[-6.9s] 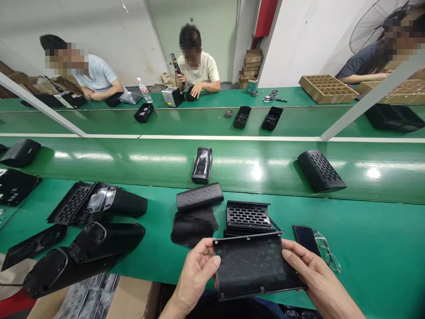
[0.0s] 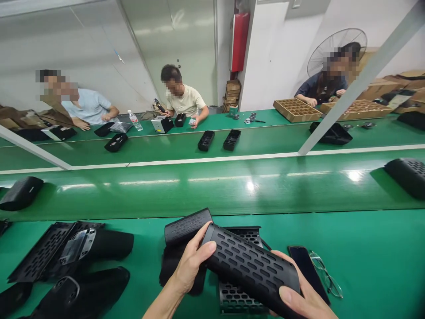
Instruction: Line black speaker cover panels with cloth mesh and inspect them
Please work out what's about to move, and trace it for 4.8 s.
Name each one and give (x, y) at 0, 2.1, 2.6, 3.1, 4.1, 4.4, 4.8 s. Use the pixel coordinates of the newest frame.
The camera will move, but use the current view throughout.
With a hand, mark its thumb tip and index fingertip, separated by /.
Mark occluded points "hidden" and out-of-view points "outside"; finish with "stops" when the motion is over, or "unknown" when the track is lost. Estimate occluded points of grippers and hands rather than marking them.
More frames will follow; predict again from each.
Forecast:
black slotted cover panel: (251, 268) (282, 194) stops
black slotted cover panel: (239, 300) (239, 300) (239, 300) (239, 300) (239, 300) (243, 288) (243, 294)
black cloth mesh piece: (176, 266) (176, 266) (176, 266) (179, 270) outside (237, 299) (241, 296)

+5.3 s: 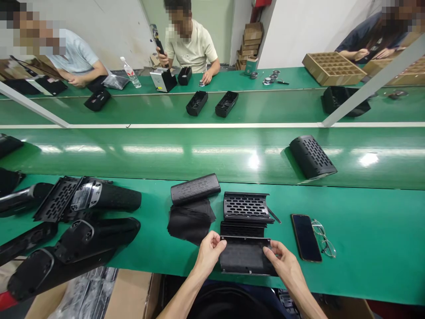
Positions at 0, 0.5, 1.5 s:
black slotted cover panel: (246, 255) (236, 260) (226, 264)
black cloth mesh piece: (246, 257) (237, 258) (230, 261)
left hand: (227, 240)/(218, 245) (210, 248)/(209, 241) (189, 252)/(194, 249)
right hand: (264, 246)/(267, 246) (265, 243)/(260, 236) (254, 238)/(254, 237)

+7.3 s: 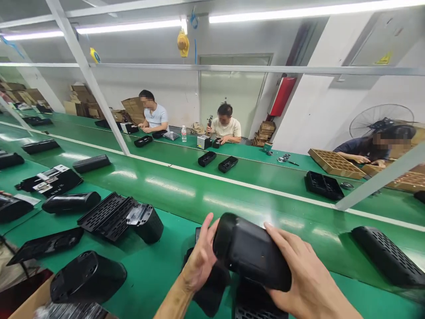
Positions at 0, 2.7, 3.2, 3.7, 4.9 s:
black slotted cover panel: (242, 261) (317, 233) stops
black slotted cover panel: hidden (262, 285) (262, 285) (262, 285) (274, 289)
black cloth mesh piece: (207, 288) (207, 273) (214, 290) outside outside
left hand: (216, 252)/(226, 220) (216, 298)/(214, 313) (216, 303)/(220, 275) (234, 311)/(238, 312) (239, 297)/(239, 294)
right hand: (268, 270)/(260, 222) (242, 296)/(242, 281) (232, 316)/outside outside (281, 316)/outside

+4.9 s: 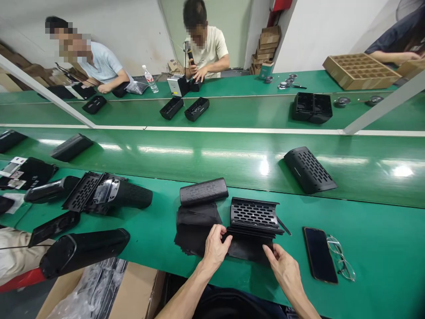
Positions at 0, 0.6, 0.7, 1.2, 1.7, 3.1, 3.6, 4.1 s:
black slotted cover panel: (250, 243) (248, 253) (244, 256) (211, 268) (181, 272) (55, 299) hidden hidden
black cloth mesh piece: (248, 249) (246, 255) (244, 259) (233, 260) (223, 261) (180, 264) hidden hidden
black speaker body with shiny end: (124, 193) (124, 193) (124, 193) (124, 193) (124, 193) (124, 193) (124, 193) (141, 200)
left hand: (227, 237)/(227, 235) (224, 236)/(221, 240) (221, 239)/(219, 242) (202, 244)/(205, 241) (191, 253)/(197, 240) (135, 258)/(153, 255) unknown
right hand: (264, 245)/(269, 252) (271, 250)/(272, 249) (270, 250)/(268, 250) (257, 244)/(260, 253) (246, 245)/(251, 252) (204, 230)/(207, 234) (126, 218)/(145, 191) (128, 189)/(142, 182)

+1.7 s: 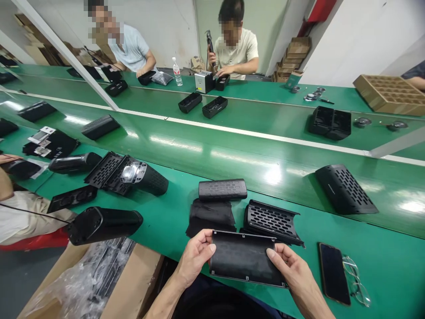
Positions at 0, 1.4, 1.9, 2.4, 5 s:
black slotted cover panel: (244, 258) (138, 259) hidden hidden (231, 262)
black cloth mesh piece: (244, 259) (206, 253) hidden hidden hidden
black speaker body with shiny end: (146, 177) (146, 177) (146, 177) (166, 186) (258, 203)
left hand: (215, 245)/(219, 235) (164, 239)/(179, 240) unknown
right hand: (269, 248)/(271, 255) (231, 226)/(230, 230) (151, 201)/(167, 179) (159, 173)/(167, 170) (269, 225)/(273, 170)

